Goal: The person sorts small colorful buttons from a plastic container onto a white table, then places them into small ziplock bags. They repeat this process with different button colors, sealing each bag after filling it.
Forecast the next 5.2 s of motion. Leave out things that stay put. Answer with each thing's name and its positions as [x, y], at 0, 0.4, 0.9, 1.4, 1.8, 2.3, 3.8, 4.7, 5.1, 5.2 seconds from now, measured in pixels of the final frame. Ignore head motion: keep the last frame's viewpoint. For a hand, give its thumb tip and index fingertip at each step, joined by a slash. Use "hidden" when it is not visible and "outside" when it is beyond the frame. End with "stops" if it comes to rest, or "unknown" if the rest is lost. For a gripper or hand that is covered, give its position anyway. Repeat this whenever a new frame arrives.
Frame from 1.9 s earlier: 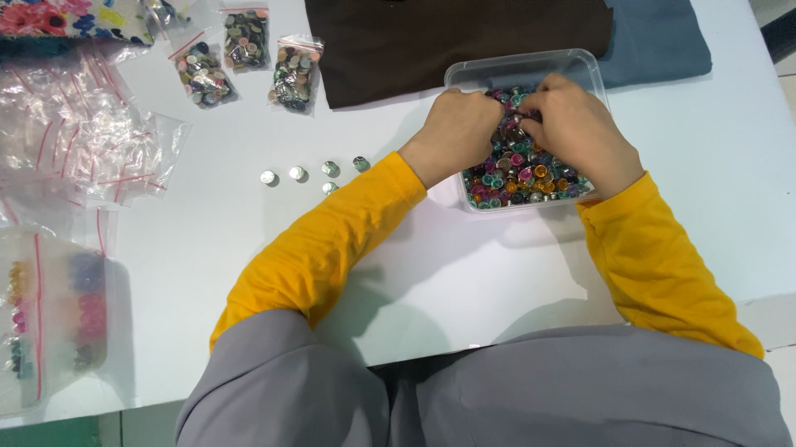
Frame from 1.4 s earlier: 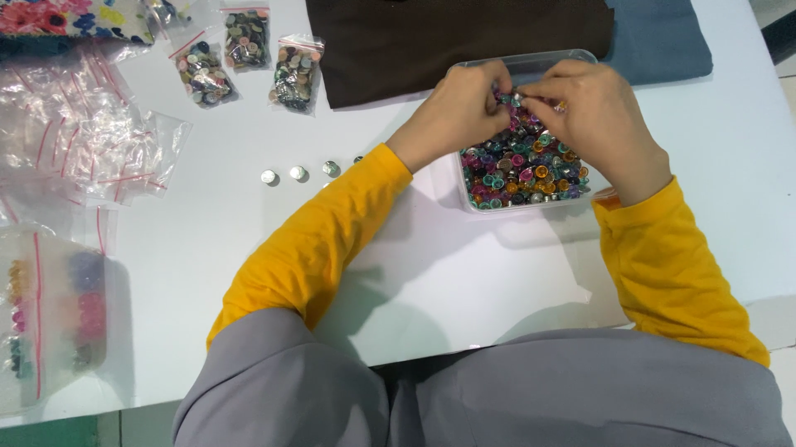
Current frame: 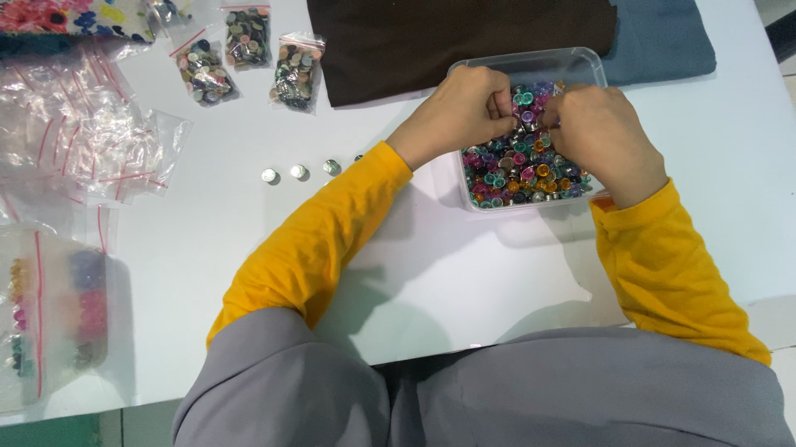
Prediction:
shiny round button: hidden [512, 113] [420, 118] [274, 193] [281, 191] [268, 192] stops
shiny round button: hidden [528, 111] [459, 131] [314, 192] [302, 192] stops
left hand: [511, 125]/[502, 121] [513, 119]/[519, 112] [421, 112]/[420, 116] [263, 199]/[269, 189] [271, 197]/[269, 187] [257, 193]/[247, 186] [199, 169]/[191, 151] [280, 194]/[279, 187] [276, 183]/[264, 178] [283, 168]/[270, 165]
right hand: [555, 131]/[550, 124] [533, 110]/[534, 112] [460, 125]/[461, 121] [311, 191]/[308, 192] [300, 194]/[290, 180] [294, 179]/[298, 164] [317, 124]/[315, 122] [331, 190]/[327, 184] [330, 180]/[333, 170] [340, 174]/[350, 166]

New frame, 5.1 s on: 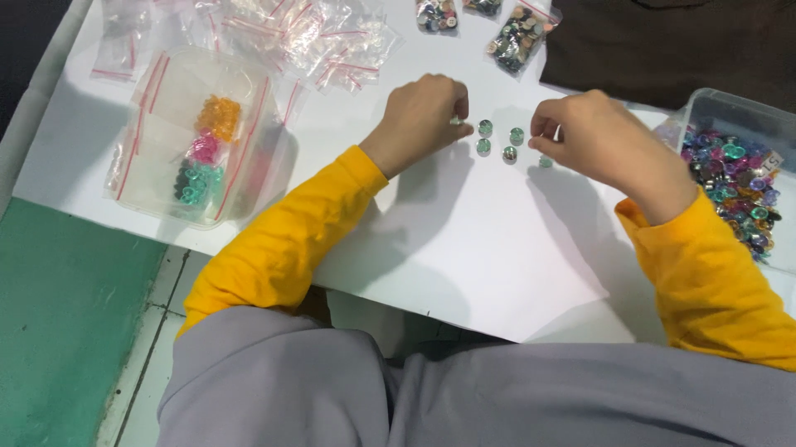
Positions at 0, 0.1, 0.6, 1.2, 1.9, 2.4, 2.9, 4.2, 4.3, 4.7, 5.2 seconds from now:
shiny round button: hidden hidden hidden hidden hidden hidden hidden hidden hidden outside [627, 146]
shiny round button: hidden hidden hidden hidden hidden hidden hidden [756, 172] [764, 174] [794, 165] [684, 125]
left hand: [467, 127]/[459, 118] [491, 115]/[480, 108] [690, 189]/[701, 175] [681, 155]/[684, 158] [722, 153]/[703, 157] [737, 155]/[740, 169] [742, 151]/[747, 160] [734, 165]/[741, 156] [731, 165]/[733, 165] [774, 158]/[777, 161] [609, 114]/[612, 117]
right hand: [537, 144]/[540, 137] [557, 142]/[565, 140] [749, 164]/[727, 161] [680, 209]/[702, 169] [761, 166]/[748, 156] [773, 166]/[755, 149] [773, 156]/[740, 163] [765, 163]/[738, 162] [767, 166]/[739, 164] [790, 165]/[794, 165] [688, 120]/[667, 111]

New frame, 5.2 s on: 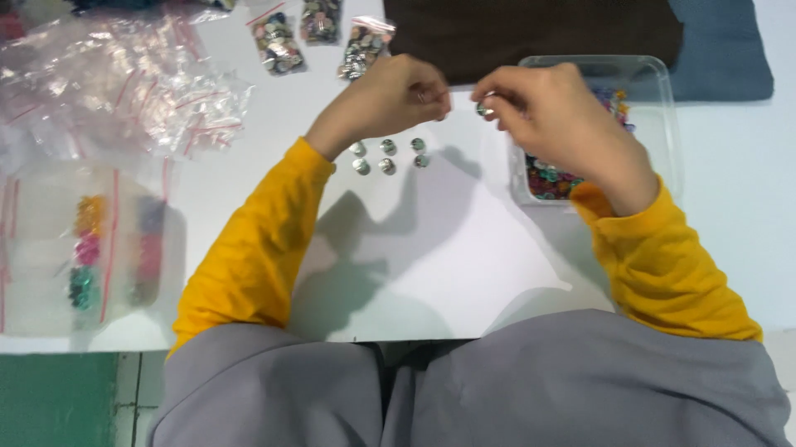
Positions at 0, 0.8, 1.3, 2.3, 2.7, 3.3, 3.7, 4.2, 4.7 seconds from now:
small clear ziplock bag: hidden hidden hidden [240, 101] [265, 100] [269, 109] [252, 113] [226, 114] [247, 137]
shiny round button: [457, 136] [279, 174] [274, 171] [274, 178] [274, 178] [274, 178] [274, 178] [279, 174] [241, 115]
shiny round button: [484, 108] [303, 153] [303, 151] [280, 160] [280, 160] [280, 160] [280, 160] [287, 164] [240, 108]
left hand: [440, 110]/[443, 112] [295, 165]/[279, 160] [293, 159]/[283, 164] [258, 112]/[244, 112] [311, 123]/[246, 66] [325, 135]/[256, 65] [299, 127]/[250, 78] [244, 96]/[214, 84] [279, 129]/[232, 114]
right hand: [487, 102]/[473, 98] [305, 149]/[306, 143] [304, 145]/[312, 139] [292, 118]/[303, 114] [288, 89]/[295, 104] [274, 95]/[285, 108] [288, 89]/[288, 92] [297, 172]/[290, 166] [265, 117]/[254, 102]

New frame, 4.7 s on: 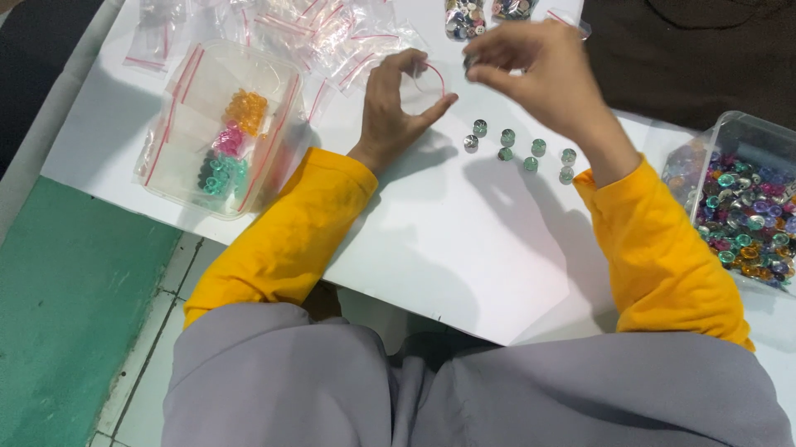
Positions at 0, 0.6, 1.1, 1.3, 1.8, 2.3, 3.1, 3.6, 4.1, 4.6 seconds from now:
small clear ziplock bag: [423, 89] [438, 95] [427, 91] [440, 106] [442, 102] [469, 91] [493, 104] [495, 120] [498, 125] [500, 130]
shiny round button: [471, 143] [471, 143] [476, 126] hidden hidden hidden hidden hidden hidden hidden
shiny round button: [480, 128] [480, 128] [481, 118] [489, 54] hidden hidden hidden hidden hidden hidden
shiny round button: [539, 147] [539, 147] [539, 147] [539, 147] [539, 147] [539, 147] [539, 147] [548, 103] hidden hidden
shiny round button: [530, 164] [530, 164] [530, 164] [530, 164] [530, 164] [530, 164] [530, 164] [552, 110] hidden hidden
shiny round button: [568, 156] [568, 156] [568, 156] [568, 156] [568, 156] [568, 156] [568, 156] [568, 156] [568, 156] [551, 139]
shiny round button: [566, 175] [566, 175] [566, 175] [566, 175] [566, 175] [566, 175] [566, 175] [566, 175] [566, 175] [554, 154]
left hand: [453, 93]/[423, 62] [472, 104]/[433, 60] [457, 97]/[418, 54] [475, 119]/[440, 71] [474, 113]/[437, 67] [499, 99]/[465, 52] [523, 114]/[494, 67] [525, 131]/[499, 81] [527, 139]/[506, 91] [527, 145]/[511, 92]
right hand: [464, 76]/[463, 58] [479, 79]/[475, 69] [480, 123]/[469, 125] [484, 64]/[487, 56] [488, 79]/[481, 65] [521, 146]/[512, 145] [541, 143]/[539, 109] [544, 117]/[543, 110] [561, 115]/[558, 93] [559, 151]/[550, 139]

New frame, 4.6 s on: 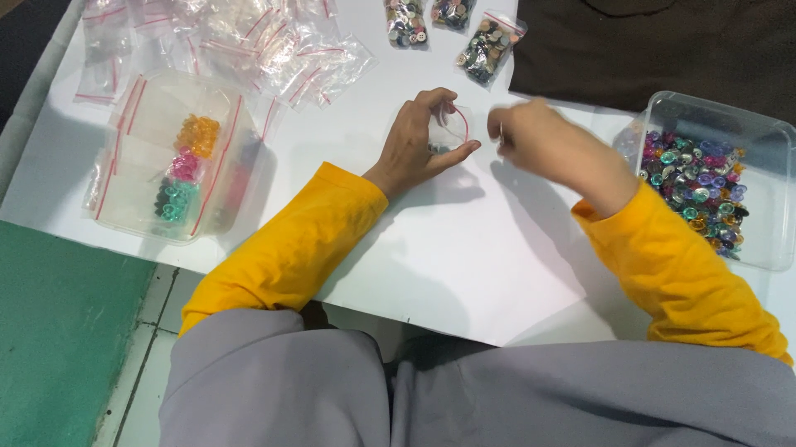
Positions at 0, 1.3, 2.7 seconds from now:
small clear ziplock bag: [446, 130] [448, 102] [466, 110]
left hand: [474, 142]/[451, 94] [427, 102]/[448, 60] [464, 141]/[453, 122]
right hand: [506, 146]/[496, 135] [459, 126]/[458, 116] [467, 127]/[461, 113]

